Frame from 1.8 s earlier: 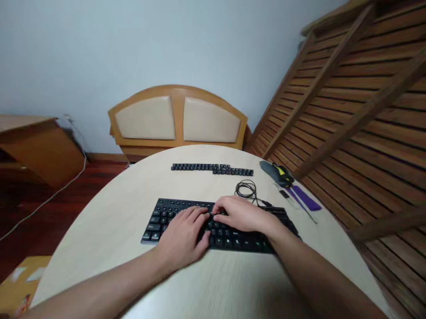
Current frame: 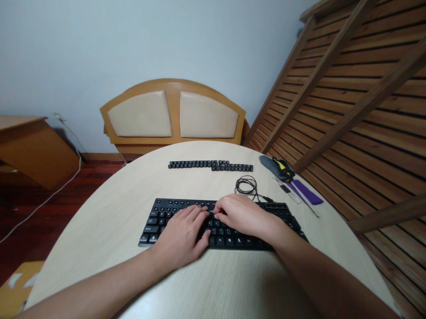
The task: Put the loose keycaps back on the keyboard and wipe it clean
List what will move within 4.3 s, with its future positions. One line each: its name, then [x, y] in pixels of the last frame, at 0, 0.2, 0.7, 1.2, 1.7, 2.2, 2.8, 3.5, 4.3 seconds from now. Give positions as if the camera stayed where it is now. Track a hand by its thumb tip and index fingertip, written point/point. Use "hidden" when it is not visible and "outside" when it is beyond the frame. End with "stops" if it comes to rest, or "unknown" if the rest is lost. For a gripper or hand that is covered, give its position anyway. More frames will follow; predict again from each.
black keycap: [214, 168] [214, 168] [214, 168] [214, 168] [213, 168] [214, 176] [221, 212] [219, 214] [218, 215]
right hand: [217, 214]/[216, 216] [217, 213]/[218, 217] [220, 213]/[219, 218] [217, 214]/[217, 217] [216, 179]/[214, 166] [215, 178]/[214, 176] [223, 213]/[221, 211] [223, 216]/[221, 214] [222, 217]/[222, 217]

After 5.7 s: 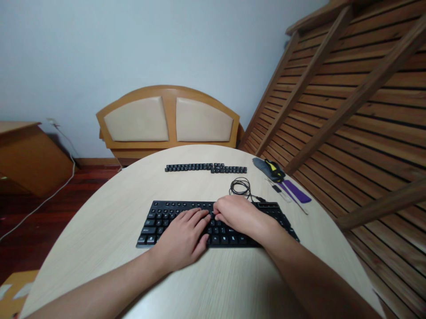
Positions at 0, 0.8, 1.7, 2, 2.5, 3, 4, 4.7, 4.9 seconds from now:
black keycap: [213, 171] [213, 171] [214, 191] [223, 212] [222, 214] stops
right hand: [219, 216]/[218, 217] [220, 191]/[217, 185] [218, 193]/[216, 191] [225, 214]/[222, 210] [226, 217]/[221, 213] [225, 218]/[219, 215] [228, 221]/[220, 221] stops

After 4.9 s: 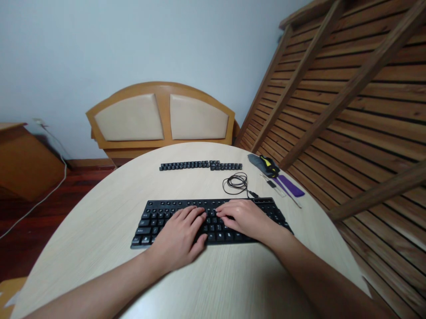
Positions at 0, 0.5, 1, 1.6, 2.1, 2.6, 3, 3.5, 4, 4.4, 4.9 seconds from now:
black keycap: [212, 168] [212, 168] [211, 170] [224, 206] [224, 212] [223, 212] [223, 212] [223, 212] [224, 214] hidden hidden
right hand: [222, 217]/[216, 218] [218, 177]/[214, 171] [213, 172]/[211, 172] [225, 206]/[220, 204] [226, 214]/[220, 212] [226, 213]/[220, 211] [226, 214]/[220, 213] [227, 215]/[223, 215] [228, 214]/[228, 219] [226, 197]/[224, 199] [219, 170]/[216, 169]

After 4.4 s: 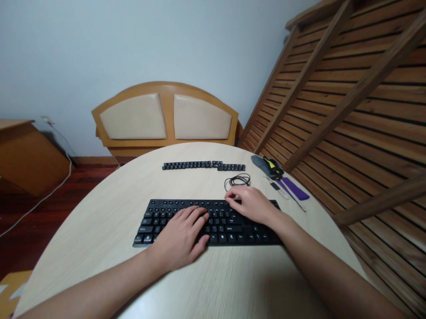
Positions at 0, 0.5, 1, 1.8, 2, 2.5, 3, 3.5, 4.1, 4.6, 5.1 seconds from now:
black keyboard: [214, 222] [214, 222] [210, 225] [210, 225] [209, 225] [209, 225] [209, 225] [209, 225] [189, 228] [183, 229] [180, 223]
black keycap: [220, 168] [219, 168] [216, 181] [230, 213] [229, 215] [228, 216] [229, 216] [229, 216] hidden hidden hidden
left hand: [206, 235]/[210, 218] [205, 235]/[209, 218] [203, 232]/[203, 222] [211, 246]/[220, 224] [211, 247]/[219, 224] [211, 247]/[220, 224] [211, 247]/[220, 224] [211, 246]/[219, 225] [205, 243]/[198, 227] [215, 254]/[215, 220] [211, 247]/[208, 214]
right hand: [229, 198]/[226, 200] [221, 171]/[218, 169] [219, 184]/[214, 180] [232, 214]/[225, 212] [232, 216]/[224, 215] [233, 218]/[222, 217] [233, 220]/[230, 222] [237, 221]/[230, 223] [237, 223]/[228, 197] [234, 177]/[230, 172] [226, 171]/[223, 170]

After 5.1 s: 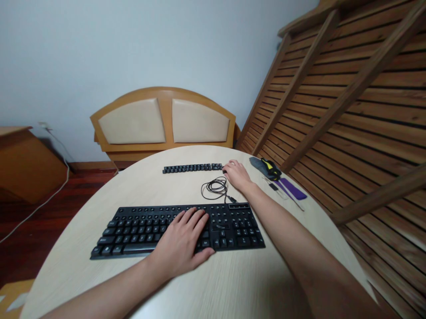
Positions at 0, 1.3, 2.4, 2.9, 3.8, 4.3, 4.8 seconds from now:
black keycap: [224, 171] [212, 214] [214, 213] [214, 214] hidden hidden hidden
black keycap: [229, 170] [229, 170] [229, 170] [229, 170] [229, 171] [234, 182] [220, 210]
right hand: [225, 174]/[222, 172] [215, 216]/[211, 216] [219, 217]/[214, 219] [218, 217]/[214, 218] [229, 176]/[228, 169] [235, 184]/[235, 184] [221, 211]/[219, 213]

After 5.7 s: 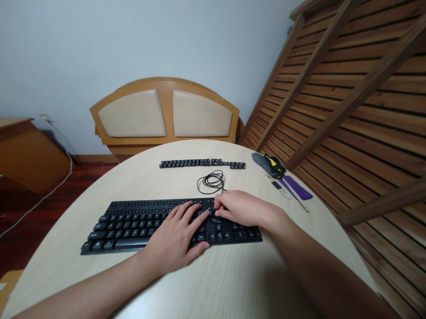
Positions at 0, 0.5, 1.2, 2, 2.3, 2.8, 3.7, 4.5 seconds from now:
black keycap: [232, 166] [232, 166] [232, 166] [232, 166] [232, 166] [232, 166] [232, 176] [220, 209]
right hand: [217, 213]/[217, 212] [217, 213]/[218, 212] [219, 213]/[217, 213] [234, 180]/[232, 167] [233, 180]/[232, 164] [232, 180]/[232, 163] [234, 178]/[229, 176] [224, 212]/[218, 212]

